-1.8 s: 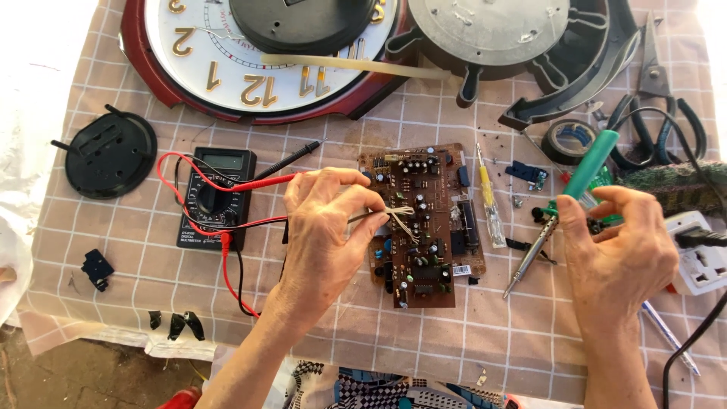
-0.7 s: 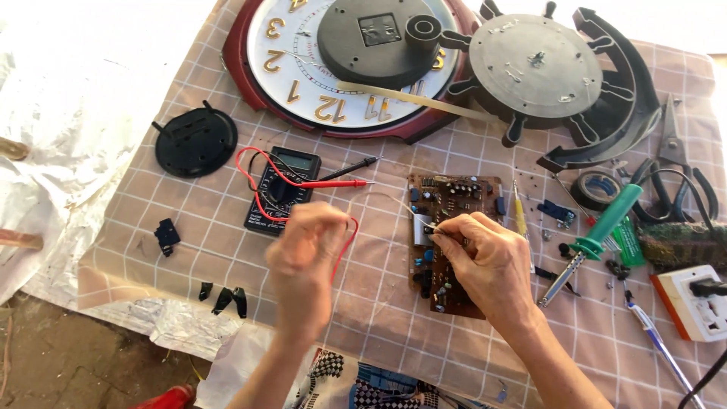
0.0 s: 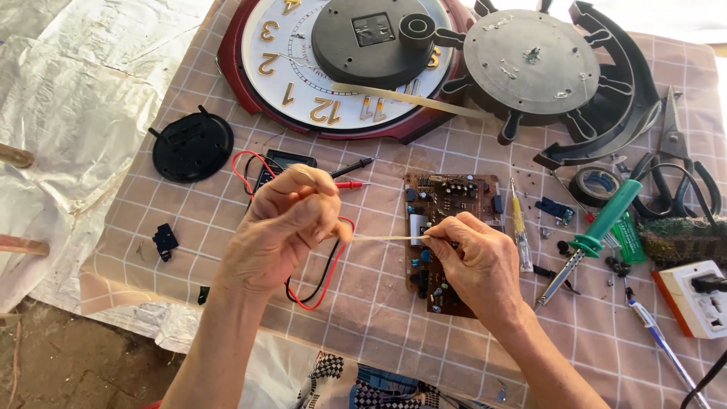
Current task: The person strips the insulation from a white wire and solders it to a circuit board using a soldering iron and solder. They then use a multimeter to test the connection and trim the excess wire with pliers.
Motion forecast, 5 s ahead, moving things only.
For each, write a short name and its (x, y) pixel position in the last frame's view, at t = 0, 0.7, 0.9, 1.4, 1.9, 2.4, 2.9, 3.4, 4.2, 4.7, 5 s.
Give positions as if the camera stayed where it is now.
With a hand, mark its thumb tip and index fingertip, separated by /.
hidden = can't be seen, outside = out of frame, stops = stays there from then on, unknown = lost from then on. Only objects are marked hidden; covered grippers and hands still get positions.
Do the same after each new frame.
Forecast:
white wire: (381, 237) (379, 245) (400, 253) (416, 256) (431, 242) (402, 253) (399, 264) (441, 268) (435, 258) (407, 266) (405, 255)
left hand: (321, 200)/(335, 185) (349, 185)/(366, 192) (380, 202)/(392, 214) (410, 210)/(420, 223) (399, 191)/(416, 196) (392, 196)/(390, 173) (435, 223)/(429, 209) (458, 240)/(460, 218) (449, 220)/(451, 221) (436, 202)/(436, 205) (420, 201)/(431, 191)
right hand: (427, 237)/(429, 239) (426, 237)/(435, 222) (431, 230)/(425, 225) (401, 245)/(409, 245) (495, 215)/(494, 219) (539, 222)/(550, 238) (526, 212)/(530, 227) (465, 251)/(467, 221) (503, 210)/(495, 207) (707, 156)/(709, 156) (650, 177)/(713, 182)

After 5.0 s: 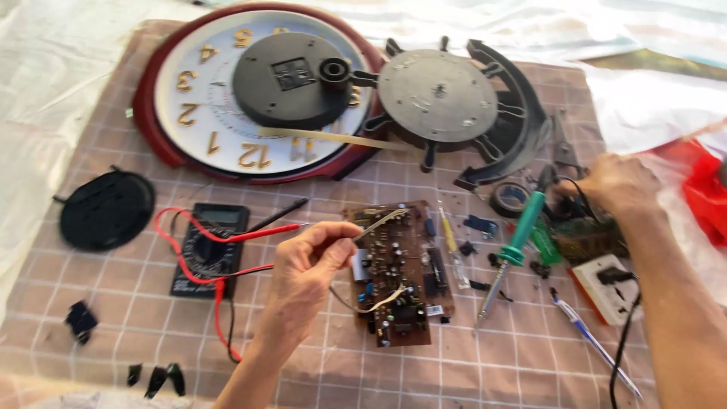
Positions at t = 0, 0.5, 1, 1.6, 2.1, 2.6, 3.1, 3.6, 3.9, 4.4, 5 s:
white wire: (344, 302) (346, 297) (334, 292) (333, 309) (353, 312) (366, 315) (365, 313) (372, 311) (365, 308) (410, 293) (402, 296)
black-handled scissors: (566, 162) (648, 124) (460, 306) (398, 309) (476, 269) (625, 159) (569, 158) stops
left hand: (353, 246)/(361, 234) (333, 250)/(332, 231) (315, 247)/(315, 250) (329, 270)/(332, 268) (330, 268)/(330, 265) (338, 281)/(336, 272) (327, 288)/(323, 279) (340, 303)/(336, 292) (332, 315)/(325, 302) (454, 351)/(447, 347) (468, 359)/(462, 358)
right hand: (553, 188)/(601, 186) (635, 160)/(660, 147) (479, 365)/(470, 322) (399, 343)/(421, 321) (471, 283)/(489, 308) (608, 167)/(637, 182) (567, 175)/(594, 187) (500, 256)/(494, 247) (470, 286)/(459, 275) (469, 355)/(461, 335) (480, 354)/(476, 356)

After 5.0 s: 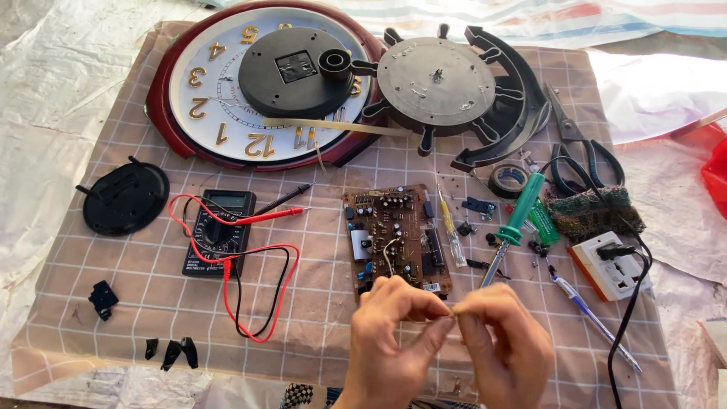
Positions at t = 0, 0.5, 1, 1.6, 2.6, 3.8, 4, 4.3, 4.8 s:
white wire: (389, 261) (380, 273) (368, 283) (361, 302) (367, 322) (348, 313) (326, 249) (357, 282) (395, 287)
left hand: (450, 317)/(444, 316) (432, 334)/(429, 333) (423, 355)/(413, 354) (419, 376)/(413, 378) (403, 339)/(391, 330) (379, 295)/(373, 296) (378, 283)/(384, 286) (389, 281)/(378, 281) (395, 291)/(390, 281)
right hand: (461, 313)/(458, 315) (439, 332)/(435, 333) (431, 364)/(424, 353) (421, 390)/(419, 376) (414, 326)/(413, 339) (401, 309)/(395, 313) (396, 293)/(398, 310) (400, 287)/(400, 295) (406, 285)/(399, 279)

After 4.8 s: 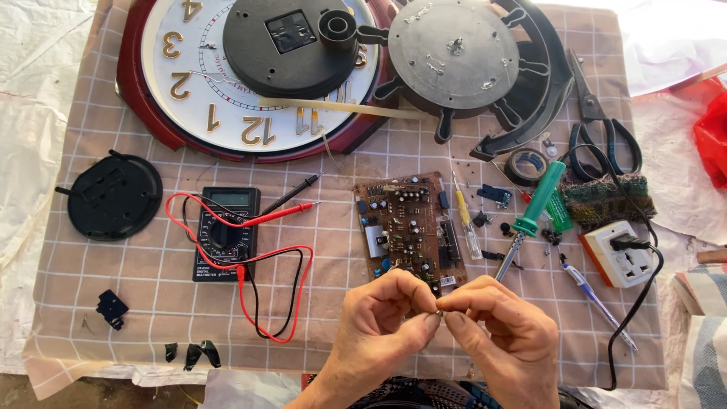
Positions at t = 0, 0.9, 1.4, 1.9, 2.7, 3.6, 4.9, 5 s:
white wire: (436, 315) (397, 336) (404, 336) (451, 307) (388, 347) (394, 356) (432, 327) (432, 328)
left hand: (435, 318)/(432, 311) (447, 325)/(443, 327) (448, 314)/(447, 322) (451, 311)/(451, 301) (412, 327)/(413, 329) (429, 338)/(428, 343) (435, 333)/(432, 324) (435, 333)/(432, 329)
right hand: (448, 313)/(439, 306) (456, 320)/(455, 327) (459, 305)/(456, 308) (455, 305)/(454, 310) (425, 325)/(423, 326) (438, 330)/(439, 341) (442, 322)/(439, 329) (441, 323)/(443, 329)

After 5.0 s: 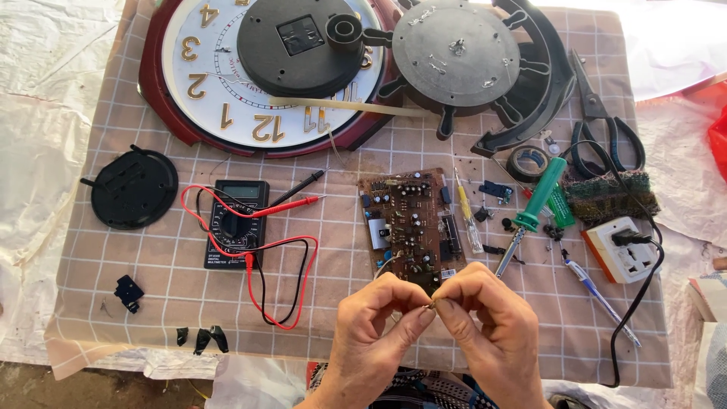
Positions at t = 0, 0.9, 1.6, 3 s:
white wire: (429, 306) (403, 273) (397, 277) (393, 278)
left hand: (432, 311)/(430, 307) (450, 325)/(446, 318) (453, 329)/(453, 333) (438, 317)/(437, 319)
right hand: (437, 301)/(440, 307) (457, 311)/(460, 314) (464, 326)/(462, 331) (482, 293)/(463, 312)

